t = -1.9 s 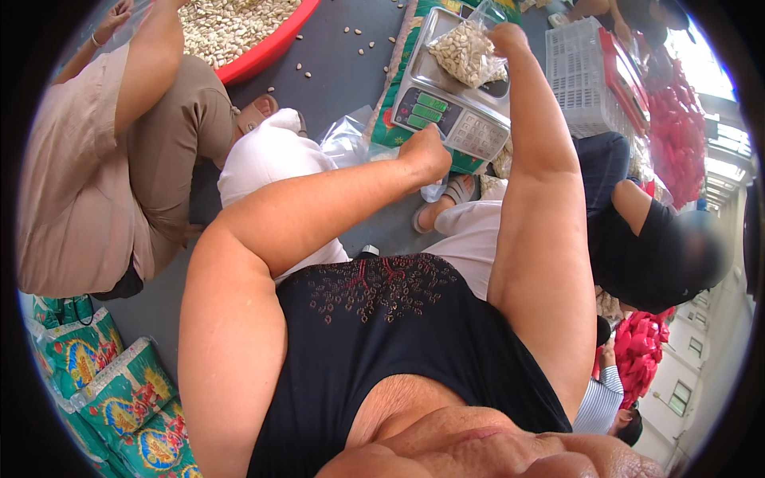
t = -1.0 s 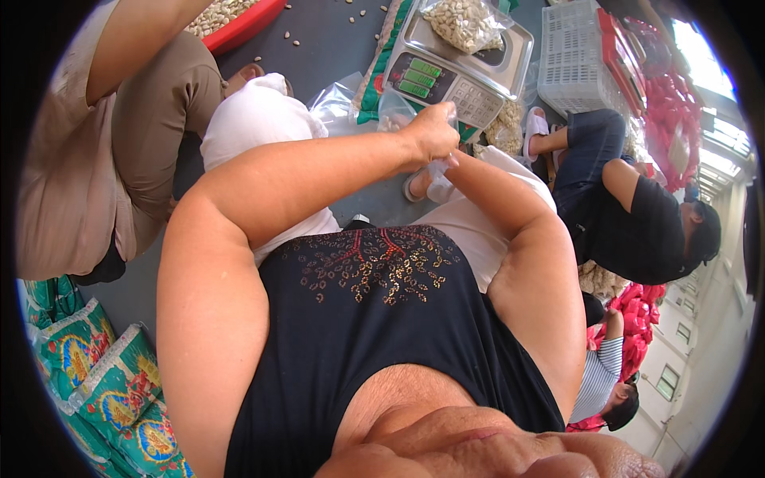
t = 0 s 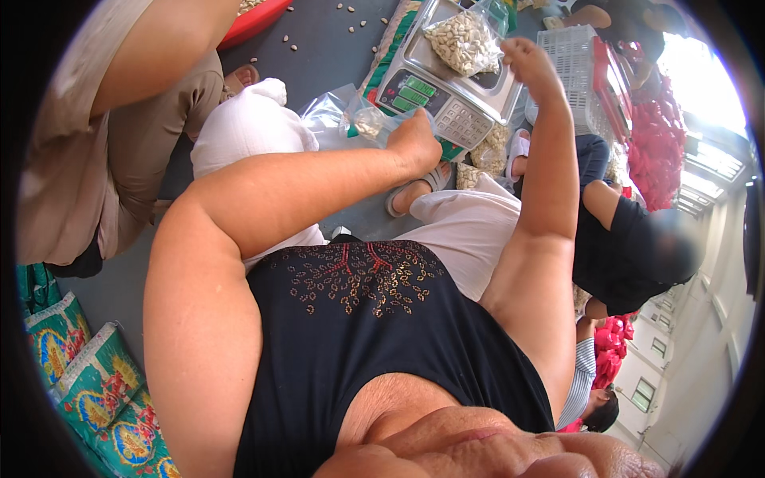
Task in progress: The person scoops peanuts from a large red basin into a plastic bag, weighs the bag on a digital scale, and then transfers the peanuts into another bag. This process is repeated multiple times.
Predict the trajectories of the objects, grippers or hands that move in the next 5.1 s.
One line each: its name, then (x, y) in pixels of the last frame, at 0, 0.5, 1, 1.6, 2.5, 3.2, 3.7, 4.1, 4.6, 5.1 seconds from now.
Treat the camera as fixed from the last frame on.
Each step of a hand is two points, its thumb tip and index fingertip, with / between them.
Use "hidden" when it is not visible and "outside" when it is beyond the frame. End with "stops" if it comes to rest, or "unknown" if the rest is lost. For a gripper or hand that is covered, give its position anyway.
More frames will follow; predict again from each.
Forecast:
nearly empty clear plastic bag with a few peanuts: (377, 123) (384, 142) (374, 140) (373, 140) (390, 144) (375, 144) stops
left hand: (430, 142)/(423, 123) (431, 152)/(420, 128) (422, 155)/(423, 144) (423, 154)/(419, 131) (440, 156)/(430, 120) (428, 156)/(419, 133) (424, 155)/(420, 138) (428, 163)/(418, 136) (423, 152)/(411, 124) (433, 151)/(428, 116)
right hand: (500, 44)/(499, 51) (488, 22)/(485, 19) (492, 19)/(494, 18) (498, 13)/(494, 14) (401, 148)/(397, 143) (507, 17)/(503, 14) (520, 19)/(525, 24) (510, 21)/(516, 29) (492, 45)/(489, 47) (392, 154)/(387, 149)

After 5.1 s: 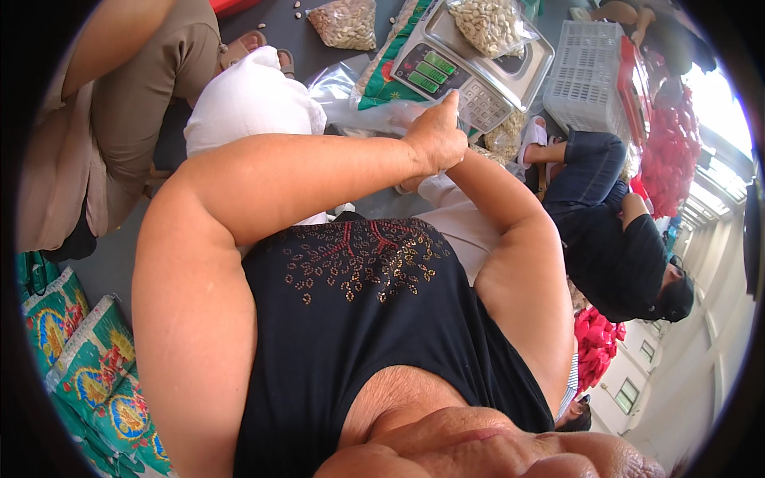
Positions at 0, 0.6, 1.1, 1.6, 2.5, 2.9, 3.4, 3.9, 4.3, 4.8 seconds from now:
clear plastic bag filled with peanuts: (488, 24) (488, 24) (488, 24) (488, 24) (488, 24) (488, 24) (509, 37) (575, 153) (511, 151) (514, 145)
nearly empty clear plastic bag with a few peanuts: (392, 118) (386, 108) (401, 121) (393, 115) (395, 116) (392, 114) (435, 131) (435, 136) (428, 141) (430, 141)
left hand: (454, 139)/(453, 101) (450, 140)/(437, 104) (447, 131)/(441, 100) (446, 133)/(436, 106) (448, 131)/(432, 98) (439, 128)/(427, 94) (431, 123)/(425, 92) (427, 126)/(430, 101) (416, 137)/(416, 106) (419, 143)/(415, 116)
right hand: (408, 134)/(403, 128) (500, 82)/(485, 67) (541, 13)/(537, 3) (549, 24)/(543, 14) (532, 19)/(551, 25) (480, 9)/(515, 7) (559, 40)/(558, 47) (614, 140)/(605, 141) (531, 175)/(535, 177) (556, 127)/(562, 133)

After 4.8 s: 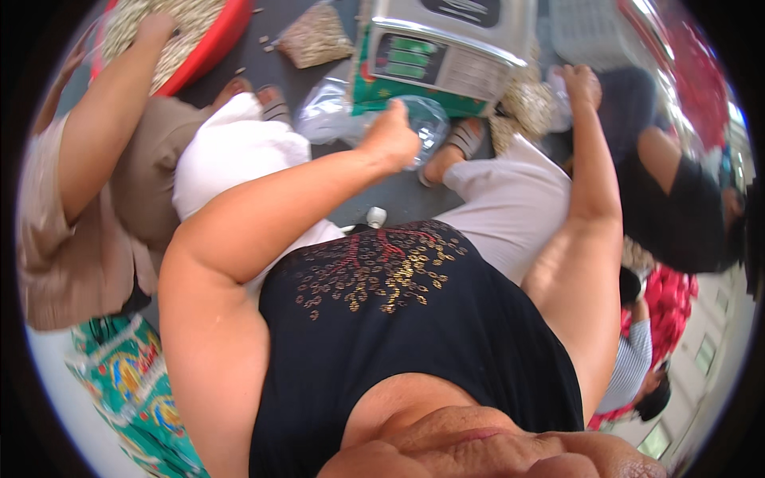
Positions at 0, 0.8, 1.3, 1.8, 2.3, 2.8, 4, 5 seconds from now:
clear plastic bag filled with peanuts: (316, 37) (306, 45) outside outside stops
nearly empty clear plastic bag with a few peanuts: (421, 128) (349, 150) (361, 138) (366, 124) (416, 123) (421, 127) (416, 107) (413, 104)
left hand: (407, 135)/(399, 108) (407, 161)/(393, 145) (418, 155)/(408, 131) (423, 138)/(412, 119) (409, 132)/(406, 117) (409, 132)/(406, 115) (404, 110)/(396, 81) (398, 101)/(400, 74)
right hand: (562, 65)/(572, 69) (318, 31)/(317, 30) outside outside outside outside outside outside

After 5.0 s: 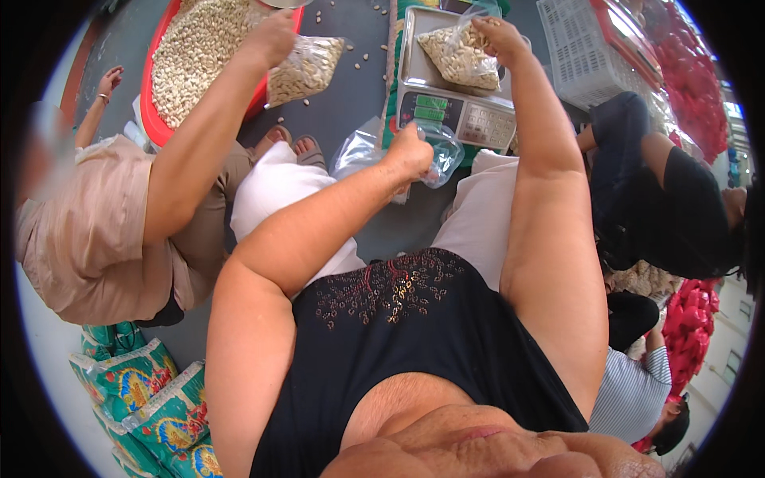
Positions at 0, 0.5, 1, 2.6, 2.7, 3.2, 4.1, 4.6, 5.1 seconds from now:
clear plastic bag filled with peanuts: (463, 54) (463, 54) (463, 54) (463, 54) (463, 54) (463, 54) (572, 92) (540, 117) (542, 114)
nearly empty clear plastic bag with a few peanuts: (436, 153) (434, 160) (443, 156) (401, 165) (398, 165) (442, 162) (442, 170) (443, 173) (436, 192)
left hand: (424, 150)/(424, 128) (428, 146)/(426, 123) (431, 161)/(417, 131) (440, 160)/(423, 133) (437, 159)/(420, 131) (435, 168)/(419, 141) (427, 176)/(420, 147) (426, 180)/(425, 157) (423, 198)/(423, 174)
right hand: (473, 20)/(473, 23) (416, 138)/(411, 141) (448, 107)/(449, 103) (424, 160)/(416, 158) (417, 157)/(412, 152) (464, 24)/(484, 30) (586, 74)/(593, 80) (554, 110)/(562, 112) (552, 118)/(558, 114)

